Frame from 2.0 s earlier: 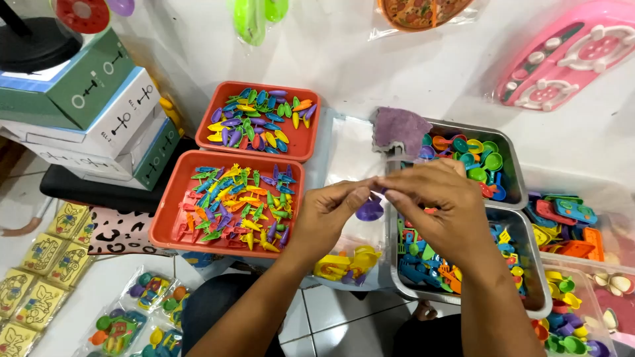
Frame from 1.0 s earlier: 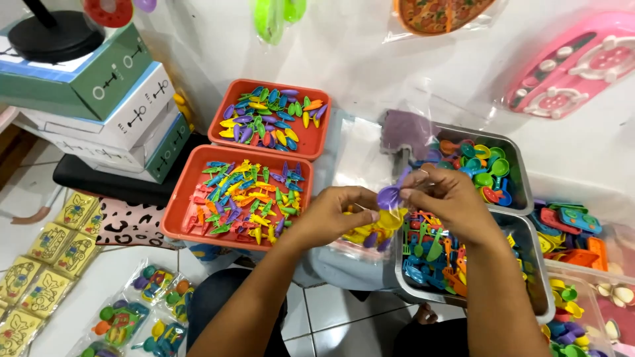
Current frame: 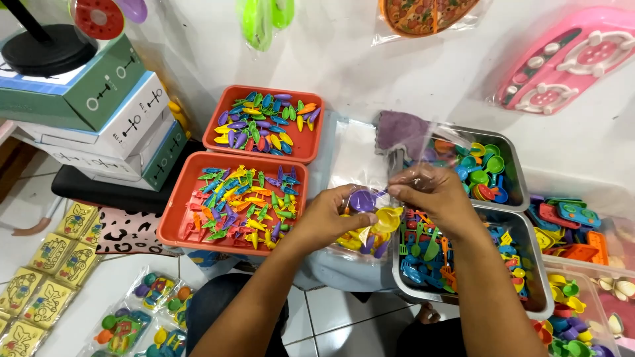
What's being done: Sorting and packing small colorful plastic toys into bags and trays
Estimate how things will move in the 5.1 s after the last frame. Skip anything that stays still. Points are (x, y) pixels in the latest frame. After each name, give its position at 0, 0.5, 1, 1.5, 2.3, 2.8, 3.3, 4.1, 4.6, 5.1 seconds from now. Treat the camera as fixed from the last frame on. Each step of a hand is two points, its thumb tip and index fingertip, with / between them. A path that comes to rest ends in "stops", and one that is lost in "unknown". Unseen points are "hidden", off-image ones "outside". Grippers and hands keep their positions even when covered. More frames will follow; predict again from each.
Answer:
clear bag of yellow and purple toys: (371, 219) (370, 213) (371, 204) (370, 203) (370, 202) (364, 201) (360, 205) (360, 198) (364, 197) (390, 217)
left hand: (377, 225)/(378, 198) (373, 213)/(374, 184) (363, 192)/(368, 176) (370, 208)/(360, 181) (369, 202)/(364, 186) (352, 178)/(365, 172) (352, 177)/(362, 173) (344, 174)/(316, 142) (352, 179)/(345, 177) (384, 248)/(387, 204)
right hand: (390, 191)/(392, 180) (389, 184)/(389, 176) (380, 206)/(380, 183) (380, 203)/(377, 183) (379, 202)/(373, 183) (386, 193)/(380, 177) (391, 183)/(388, 171) (393, 182)/(408, 155) (396, 178)/(398, 168) (424, 183)/(428, 174)

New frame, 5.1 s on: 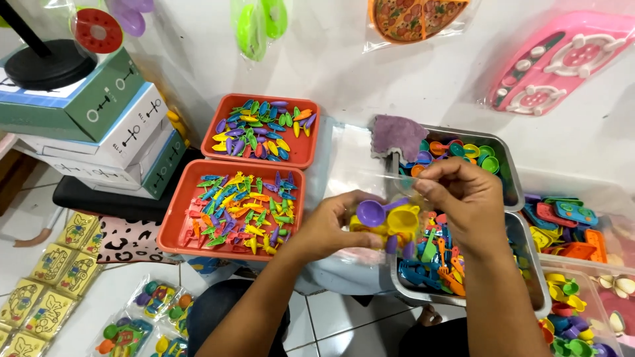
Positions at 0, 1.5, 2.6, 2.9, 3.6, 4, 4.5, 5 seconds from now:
clear bag of yellow and purple toys: (385, 220) (374, 184) (361, 226) (371, 214) (366, 182) (187, 192) outside outside
left hand: (380, 251)/(382, 207) (373, 218)/(364, 190) (344, 195)/(338, 170) (337, 197)/(337, 192) (375, 212)/(364, 192) (204, 225)/(188, 200) outside outside
right hand: (417, 185)/(421, 177) (381, 211)/(383, 192) (375, 241)/(368, 225) (391, 231)/(381, 212) (378, 210)/(382, 193) (377, 209)/(377, 169) outside outside

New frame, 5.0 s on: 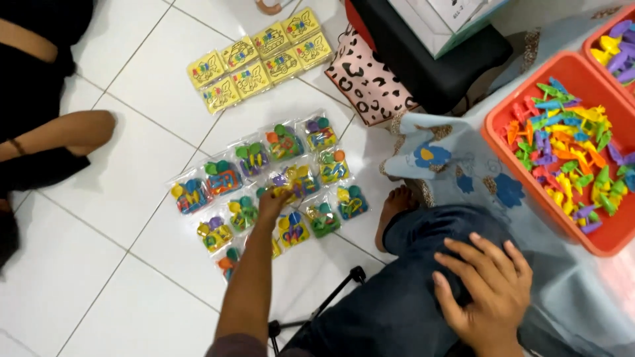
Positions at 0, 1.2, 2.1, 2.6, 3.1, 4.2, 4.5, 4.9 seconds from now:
clear bag of yellow and purple toys: (292, 181) (310, 173) hidden hidden hidden hidden hidden hidden
left hand: (291, 191)/(288, 191) (316, 175)/(303, 166) (553, 252)/(565, 235) unknown
right hand: (439, 267)/(436, 257) (457, 268)/(469, 244) outside outside outside outside outside outside

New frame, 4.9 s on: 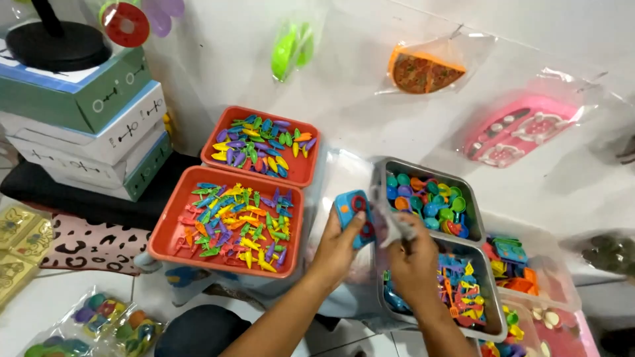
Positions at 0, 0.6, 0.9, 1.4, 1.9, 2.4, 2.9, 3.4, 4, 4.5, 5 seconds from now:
blue toy stove with red burners: (355, 217) (426, 211) (411, 214) (443, 208) (438, 225) (432, 241) (414, 232) (403, 235) (381, 217) (371, 216) (375, 214)
purple cleaning cloth: (389, 218) (366, 259) (358, 262) (366, 253) (375, 238) (379, 241) (371, 235) (368, 241) (353, 258) (347, 259) (338, 264)
left hand: (361, 214)/(355, 197) (356, 220)/(374, 204) (344, 218)/(366, 208) (368, 219)/(386, 207) (366, 215)/(385, 208) (383, 241)/(373, 261) (364, 224)/(364, 205) (343, 217)/(358, 213) (323, 205)/(344, 203) (317, 201)/(337, 200) (305, 209)/(342, 207)
right hand: (388, 231)/(388, 219) (391, 264)/(379, 240) (384, 266)/(371, 246) (388, 260)/(381, 231) (374, 265)/(373, 233) (401, 247)/(398, 217) (405, 255)/(395, 224) (399, 265)/(394, 227) (385, 277)/(375, 246) (377, 275)/(364, 248) (353, 287)/(343, 261)

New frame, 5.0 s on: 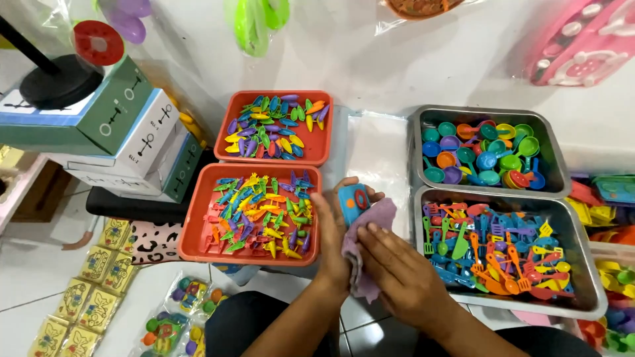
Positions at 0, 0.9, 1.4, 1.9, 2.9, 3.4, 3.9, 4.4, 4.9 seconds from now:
blue toy stove with red burners: (355, 207) (384, 225) (377, 213) (369, 200) (357, 201) (352, 201) (347, 193) stops
purple cleaning cloth: (366, 246) (443, 197) (396, 212) (388, 219) (403, 228) (368, 220) (370, 231) (368, 231) (370, 239)
left hand: (308, 197)/(355, 186) (360, 195)/(394, 187) (366, 203)/(404, 230) (341, 192)/(380, 174) (379, 208)/(401, 189) (329, 197)/(355, 181) (319, 184)/(347, 163) stops
right hand: (373, 276)/(358, 249) (443, 213)/(434, 200) (390, 251)/(382, 221) (402, 245)/(382, 214) (402, 245)/(395, 216) (358, 253)/(351, 231) (379, 261)/(360, 237) (386, 254)/(366, 225) (391, 259)/(366, 233)

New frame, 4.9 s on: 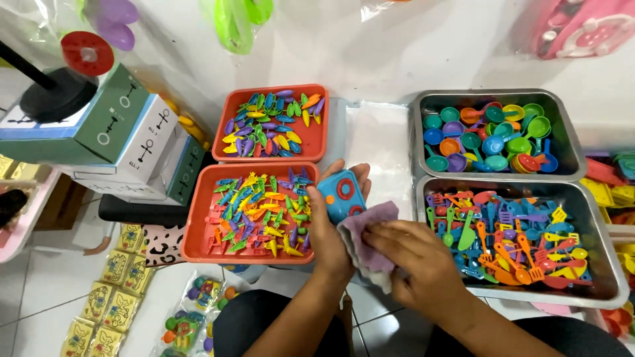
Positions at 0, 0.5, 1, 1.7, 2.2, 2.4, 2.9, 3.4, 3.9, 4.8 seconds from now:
blue toy stove with red burners: (342, 198) (355, 200) (359, 208) (366, 201) (378, 220) (382, 228) (377, 224) (356, 202) (383, 225) (376, 210)
purple cleaning cloth: (370, 241) (377, 239) (424, 203) (388, 208) (402, 195) (404, 203) (396, 210) (373, 227) (392, 226) (386, 213)
left hand: (311, 189)/(342, 164) (326, 197)/(358, 172) (333, 194)/(356, 172) (343, 197)/(369, 169) (376, 214)/(388, 244) (371, 207)/(393, 235) (374, 194)/(380, 179) (373, 204)/(353, 180) (357, 207)/(390, 200) (358, 195)/(379, 168)
right hand: (392, 260)/(366, 235) (378, 262)/(371, 229) (435, 196)/(431, 192) (396, 236)/(380, 224) (402, 227)/(390, 207) (410, 224)/(404, 204) (404, 223)/(401, 199) (377, 254)/(377, 237) (402, 240)/(399, 225) (387, 226)/(380, 222)

